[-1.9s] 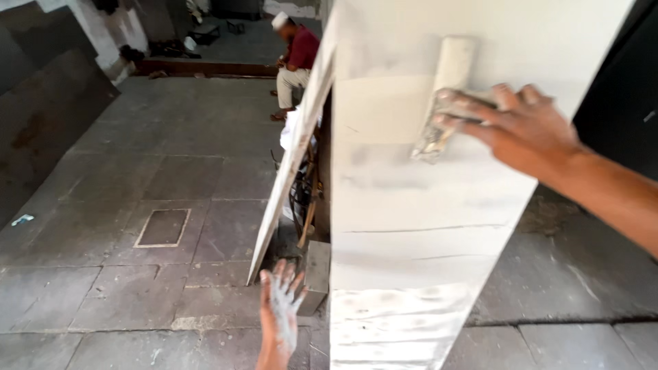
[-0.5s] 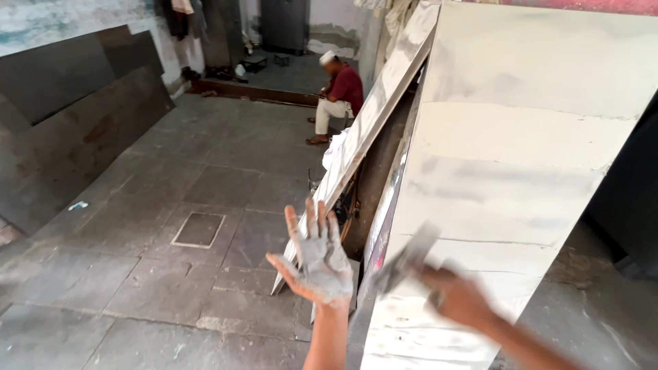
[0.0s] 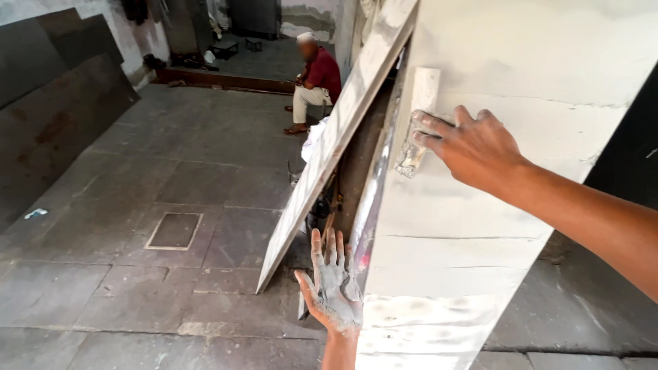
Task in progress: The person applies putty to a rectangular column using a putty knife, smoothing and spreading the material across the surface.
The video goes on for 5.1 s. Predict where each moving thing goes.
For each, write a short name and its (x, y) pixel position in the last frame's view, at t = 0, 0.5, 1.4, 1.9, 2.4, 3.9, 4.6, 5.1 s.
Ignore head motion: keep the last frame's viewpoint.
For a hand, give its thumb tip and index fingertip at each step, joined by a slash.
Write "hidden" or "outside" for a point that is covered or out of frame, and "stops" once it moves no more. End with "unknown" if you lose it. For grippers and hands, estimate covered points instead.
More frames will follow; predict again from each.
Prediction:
wide-blade putty knife: (421, 121) (633, 156) (471, 285) (404, 248) (434, 135) (529, 290) (538, 351) (488, 275)
left hand: (295, 271)/(317, 229) (344, 285)/(358, 244) (447, 285)/(416, 224) (197, 334)/(238, 257) (209, 300)/(255, 244) (447, 307)/(422, 281) (407, 301)/(380, 296) outside
right hand: (462, 147)/(422, 130) outside/(628, 162) (494, 334)/(463, 298) (417, 284)/(390, 251) (422, 182)/(417, 137) (533, 322)/(529, 290) (544, 360)/(524, 338) (450, 297)/(499, 282)

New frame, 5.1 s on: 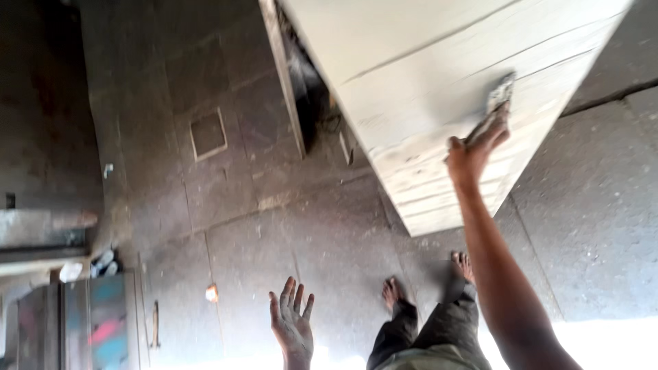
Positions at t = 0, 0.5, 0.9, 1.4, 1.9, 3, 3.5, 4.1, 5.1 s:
wide-blade putty knife: (496, 105) (326, 136) (318, 268) (349, 157) (436, 46) (425, 234) (345, 244) hidden (403, 274)
left hand: (269, 297)/(288, 282) (233, 335)/(250, 312) (268, 277)/(261, 225) (193, 282)/(219, 229) (228, 284)/(254, 233) (337, 282)/(309, 201) (213, 284)/(230, 226) (199, 260)/(209, 211) (378, 206)/(399, 209)
right hand: (452, 146)/(510, 109) (315, 161)/(346, 142) (330, 311)/(317, 281) (382, 184)/(342, 170) (466, 76)/(441, 56) (459, 296)/(427, 247) (373, 264)/(345, 240) unknown

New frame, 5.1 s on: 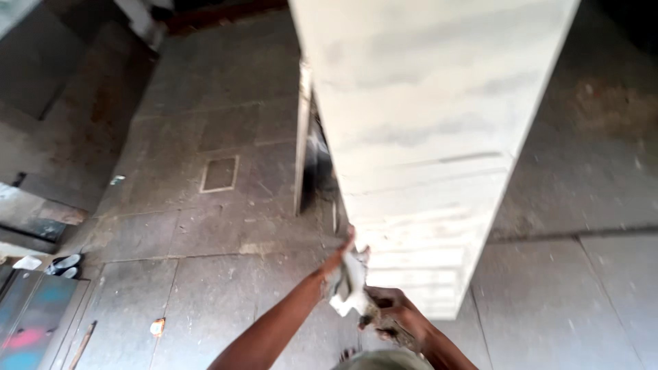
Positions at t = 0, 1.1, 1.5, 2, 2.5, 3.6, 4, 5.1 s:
wide-blade putty knife: (353, 293) (390, 201) (277, 202) (309, 286) (586, 90) (573, 110) (528, 208) (327, 268)
left hand: (346, 226)/(365, 244) (198, 330)/(231, 326) (146, 351)/(179, 335) (244, 250)/(279, 212) (282, 226)/(333, 201) (345, 249)/(382, 231) (331, 257)/(364, 239) (311, 188)/(320, 178)
right hand: (377, 319)/(361, 298) (360, 217)/(398, 203) (272, 220)/(277, 217) (316, 320)/(314, 279) (553, 116)/(571, 76) (555, 157)/(557, 121) (520, 221)/(520, 201) (339, 296)/(329, 277)

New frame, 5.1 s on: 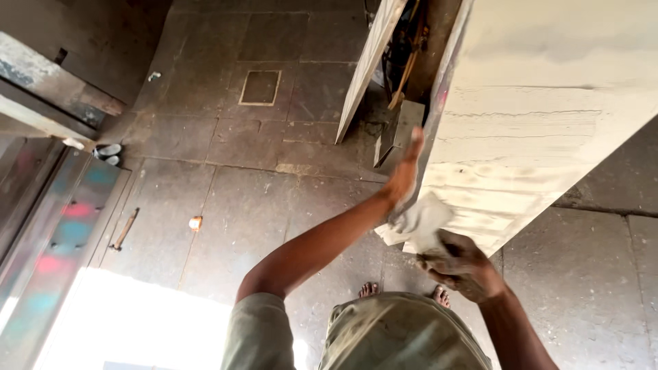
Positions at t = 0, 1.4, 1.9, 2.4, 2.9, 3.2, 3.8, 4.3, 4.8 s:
wide-blade putty knife: (422, 226) (491, 111) (625, 184) (438, 253) (377, 197) (416, 154) (447, 163) (445, 252) (599, 236)
left hand: (421, 137)/(418, 125) (266, 208)/(297, 175) (338, 221)/(359, 197) (436, 178)/(456, 187) (308, 193)/(327, 132) (219, 172)/(267, 130) (265, 172)/(303, 144) (448, 191)/(463, 216) (399, 219)/(404, 220)
right hand: (434, 258)/(421, 235) (508, 140)/(496, 122) (648, 226)/(638, 185) (460, 282)/(439, 256) (377, 244)/(374, 207) (422, 184)/(407, 148) (440, 186)/(440, 154) (465, 281)/(449, 262) (587, 251)/(596, 231)

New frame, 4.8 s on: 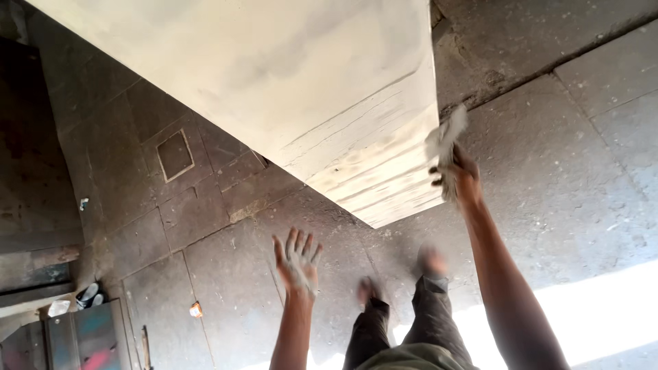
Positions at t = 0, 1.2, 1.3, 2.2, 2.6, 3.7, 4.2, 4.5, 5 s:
wide-blade putty knife: (448, 144) (230, 259) (223, 298) (276, 132) (427, 77) (261, 226) (267, 140) (217, 44) (296, 208)
left hand: (273, 238)/(294, 227) (192, 352)/(211, 330) (181, 336)/(196, 307) (152, 311)/(182, 261) (184, 315)/(207, 264) (177, 279)/(176, 211) (131, 293)/(152, 236) (169, 297)/(197, 253) (164, 345)/(193, 300)
right hand: (444, 165)/(447, 139) (236, 276)/(231, 248) (239, 318)/(234, 288) (308, 147)/(282, 140) (445, 101)/(425, 88) (291, 270)/(268, 240) (286, 173)/(255, 148) (254, 97)/(206, 62) (308, 207)/(292, 201)

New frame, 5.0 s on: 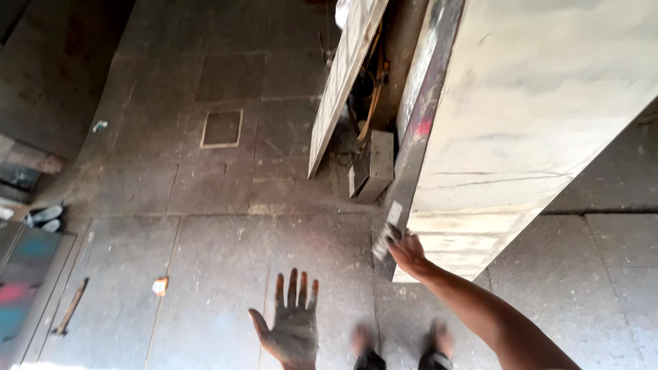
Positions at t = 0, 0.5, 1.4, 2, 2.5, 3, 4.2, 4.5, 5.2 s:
wide-blade putty knife: (389, 232) (419, 61) (441, 124) (415, 303) (530, 66) (608, 72) (442, 236) (466, 126) outside
left hand: (247, 310)/(282, 275) (280, 242)/(322, 203) (231, 259)/(276, 215) (405, 228)/(421, 242) (342, 258)/(360, 239) (355, 269)/(370, 254) (359, 244)/(366, 169) (290, 231)/(320, 178) (345, 245)/(367, 192)
right hand: (402, 236)/(388, 224) (431, 127)/(424, 75) (432, 164)/(432, 120) (443, 330)/(420, 302) (593, 92)/(524, 87) outside/(599, 97) (460, 261)/(447, 219) (525, 141)/(471, 120) outside

